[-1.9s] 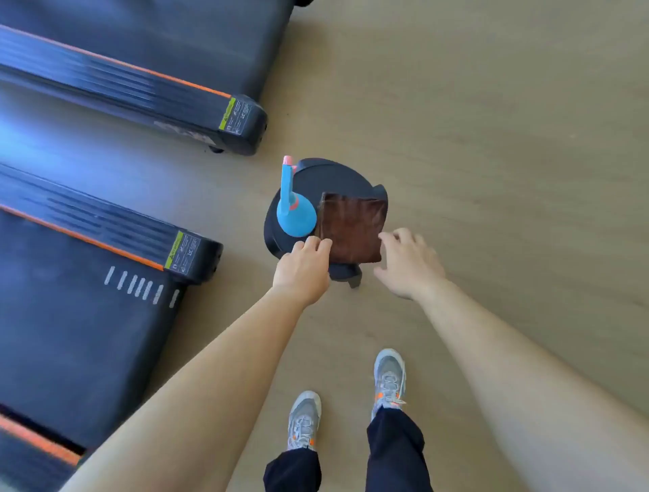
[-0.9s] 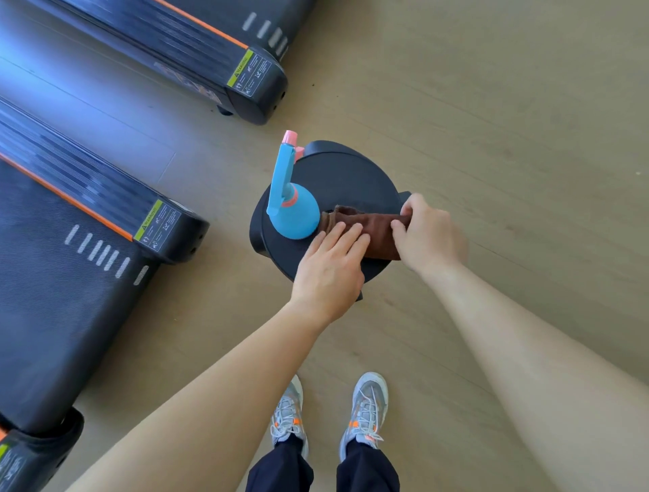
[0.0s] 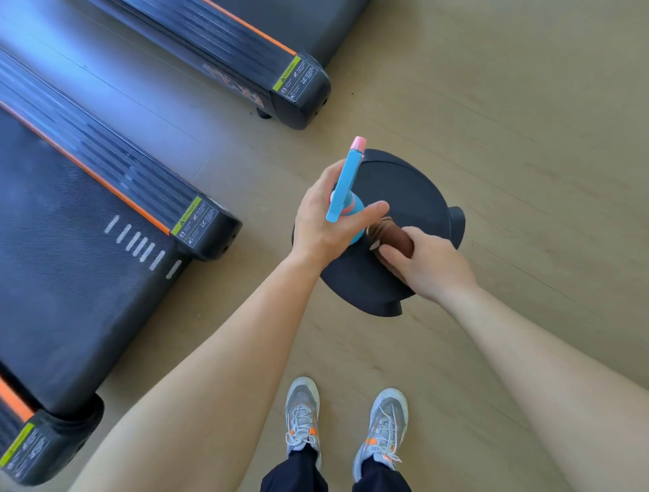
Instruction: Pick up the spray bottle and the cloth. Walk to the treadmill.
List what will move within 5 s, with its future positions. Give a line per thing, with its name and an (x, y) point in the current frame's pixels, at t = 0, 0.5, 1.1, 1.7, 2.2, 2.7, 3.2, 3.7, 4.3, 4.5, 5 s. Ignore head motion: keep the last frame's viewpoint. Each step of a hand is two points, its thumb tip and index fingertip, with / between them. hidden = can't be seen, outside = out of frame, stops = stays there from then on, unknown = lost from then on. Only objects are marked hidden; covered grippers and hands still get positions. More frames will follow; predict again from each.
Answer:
blue spray bottle with pink nozzle: (348, 205) (287, 255) hidden hidden outside outside hidden hidden outside outside outside
brown cloth: (396, 243) (378, 237) outside hidden hidden outside hidden hidden outside outside outside
left hand: (383, 205)/(362, 166) (296, 232)/(296, 189) unknown
right hand: (384, 245)/(397, 246) (361, 243)/(373, 240) outside unknown

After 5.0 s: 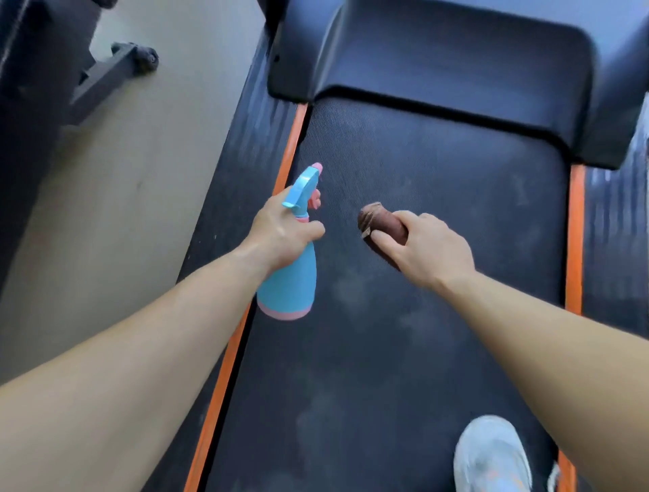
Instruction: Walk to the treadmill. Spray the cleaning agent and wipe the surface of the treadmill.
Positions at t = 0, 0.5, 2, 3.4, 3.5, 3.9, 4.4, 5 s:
blue spray bottle with pink nozzle: (291, 262) (311, 200) (299, 217) (292, 197) (293, 198) (290, 199) (286, 208) (278, 217)
brown cloth: (385, 227) (388, 175) (381, 162) (337, 154) (337, 152) (334, 163) (327, 126) (325, 113)
left hand: (316, 226)/(326, 195) (333, 167)/(335, 148) (320, 182)/(328, 162) (306, 157)/(311, 135) (308, 158)/(313, 136) (305, 160)/(310, 139) (303, 166)/(307, 150) (292, 177)/(298, 150)
right hand: (378, 230)/(390, 225) (382, 187)/(395, 162) (377, 177)/(382, 145) (333, 167)/(336, 146) (335, 161)/(336, 143) (331, 176)/(335, 155) (323, 133)/(332, 119) (322, 119)/(330, 109)

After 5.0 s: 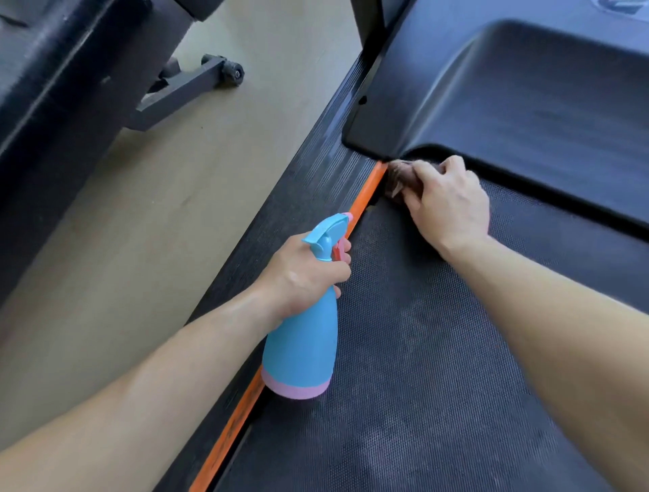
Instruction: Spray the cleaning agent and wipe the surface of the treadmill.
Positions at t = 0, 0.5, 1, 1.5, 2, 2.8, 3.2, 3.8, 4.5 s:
blue spray bottle with pink nozzle: (306, 326) (295, 334) (297, 336) (295, 334) (294, 336) (318, 333) (366, 348) (496, 335) (460, 331)
brown cloth: (410, 178) (404, 190) (413, 194) (380, 231) (370, 254) (409, 229) (494, 321) (613, 346) (600, 342)
left hand: (340, 269)/(359, 233) (333, 278)/(353, 235) (335, 277)/(352, 236) (332, 276)/(346, 254) (336, 282)/(349, 256) (357, 279)/(373, 255) (414, 301)/(435, 275) (590, 318)/(571, 298) (538, 308)/(533, 283)
right hand: (403, 186)/(418, 174) (393, 196)/(407, 181) (398, 211)/(414, 184) (369, 244)/(389, 226) (366, 266)/(381, 249) (406, 242)/(418, 220) (482, 330)/(493, 300) (596, 350)/(617, 331) (582, 350)/(605, 326)

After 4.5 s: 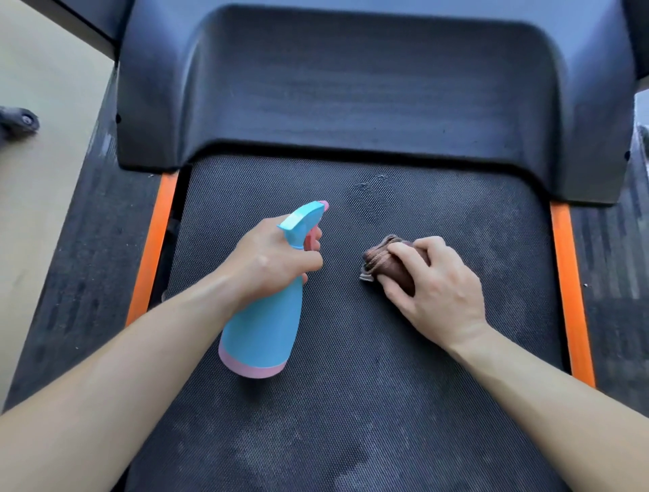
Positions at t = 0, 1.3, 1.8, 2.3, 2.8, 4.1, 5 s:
blue spray bottle with pink nozzle: (269, 308) (237, 321) (234, 334) (260, 318) (262, 304) (371, 330) (377, 311)
brown cloth: (393, 264) (363, 188) (339, 232) (356, 256) (358, 257) (482, 291) (470, 270)
left hand: (318, 261)/(323, 238) (282, 267)/(292, 242) (277, 278)/(281, 258) (306, 269)/(311, 249) (307, 254)/(313, 234) (438, 295)/(427, 286) (439, 271)/(434, 260)
right hand: (382, 276)/(396, 248) (350, 197)/(373, 188) (331, 242)/(351, 225) (348, 264)/(364, 247) (350, 264)/(365, 245) (472, 295)/(488, 277) (461, 277)/(483, 265)

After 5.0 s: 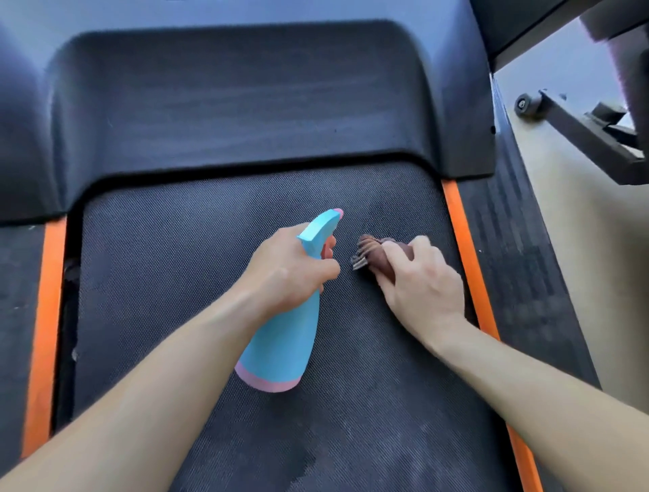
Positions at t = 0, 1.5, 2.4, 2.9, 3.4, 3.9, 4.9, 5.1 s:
blue spray bottle with pink nozzle: (286, 321) (244, 305) (236, 308) (257, 315) (262, 319) (257, 322) outside outside
brown cloth: (382, 258) (289, 201) (366, 199) (382, 183) (386, 178) (369, 217) (416, 437) (410, 438)
left hand: (334, 270)/(335, 258) (275, 246)/(278, 229) (271, 248)/(280, 217) (298, 256)/(306, 230) (306, 263)/(310, 241) (303, 270)/(313, 243) (333, 480)/(333, 465) outside/(315, 479)
right hand: (375, 266)/(393, 250) (283, 210)/(302, 197) (361, 210)/(377, 200) (373, 192)/(391, 182) (376, 188)/(396, 182) (358, 228)/(376, 216) (402, 456)/(414, 420) (396, 458)/(412, 427)

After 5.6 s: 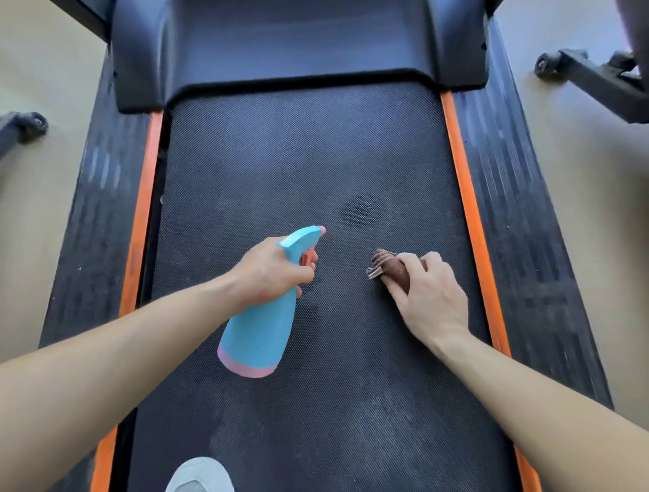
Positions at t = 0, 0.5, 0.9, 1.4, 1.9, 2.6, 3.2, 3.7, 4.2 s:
blue spray bottle with pink nozzle: (264, 315) (256, 281) (236, 283) (232, 279) (226, 275) (278, 250) (282, 250) (261, 238) (251, 240)
brown cloth: (396, 269) (355, 226) (351, 197) (331, 232) (335, 245) (408, 179) (385, 199) (371, 151) (340, 186)
left hand: (307, 276)/(314, 262) (291, 240)/(301, 222) (271, 240)/(282, 222) (266, 239)/(278, 221) (261, 235)/(275, 217) (317, 215)/(324, 204) (323, 216)/(332, 203) (299, 201)/(306, 192) (286, 203)/(294, 195)
right hand: (384, 278)/(400, 263) (350, 235)/(365, 225) (346, 207)/(362, 196) (328, 236)/(341, 225) (332, 253)/(342, 238) (399, 186)/(417, 180) (379, 207)/(397, 200) (364, 158)/(382, 152) (337, 194)/(351, 182)

